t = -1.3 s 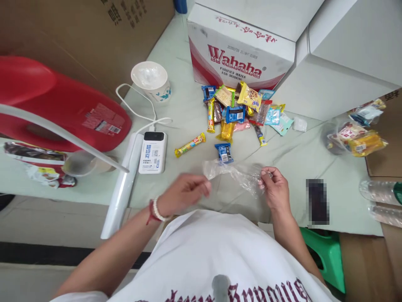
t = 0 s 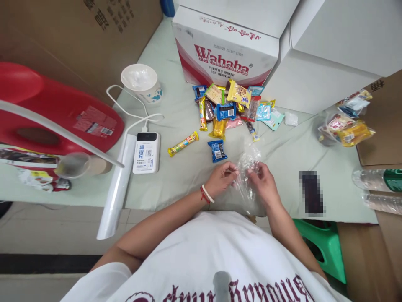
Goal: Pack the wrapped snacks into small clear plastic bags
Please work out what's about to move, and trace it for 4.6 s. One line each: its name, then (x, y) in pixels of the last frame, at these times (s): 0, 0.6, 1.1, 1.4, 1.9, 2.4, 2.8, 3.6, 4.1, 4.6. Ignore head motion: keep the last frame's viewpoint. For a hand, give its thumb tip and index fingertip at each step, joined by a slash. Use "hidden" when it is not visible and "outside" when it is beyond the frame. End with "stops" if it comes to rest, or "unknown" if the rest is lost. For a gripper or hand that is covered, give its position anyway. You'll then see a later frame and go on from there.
small clear plastic bag: (246, 174) (231, 169) (236, 168) (234, 171) (234, 171) (236, 174) (233, 177) (244, 165) (245, 172) (244, 176)
left hand: (241, 172)/(234, 172) (218, 157)/(215, 166) (222, 166)/(218, 168) (220, 181)/(216, 182) (238, 158)/(233, 160) (243, 152)/(239, 156) (238, 152)/(235, 155) (224, 145)/(222, 146) (229, 140)/(230, 149) (228, 149)/(223, 153)
right hand: (251, 170)/(254, 165) (247, 156)/(250, 157) (255, 155)/(256, 156) (253, 155)/(252, 157) (251, 161)/(251, 152) (251, 167)/(248, 161) (249, 160)/(247, 162) (262, 156)/(263, 159) (261, 159)/(264, 163) (258, 160)/(260, 162)

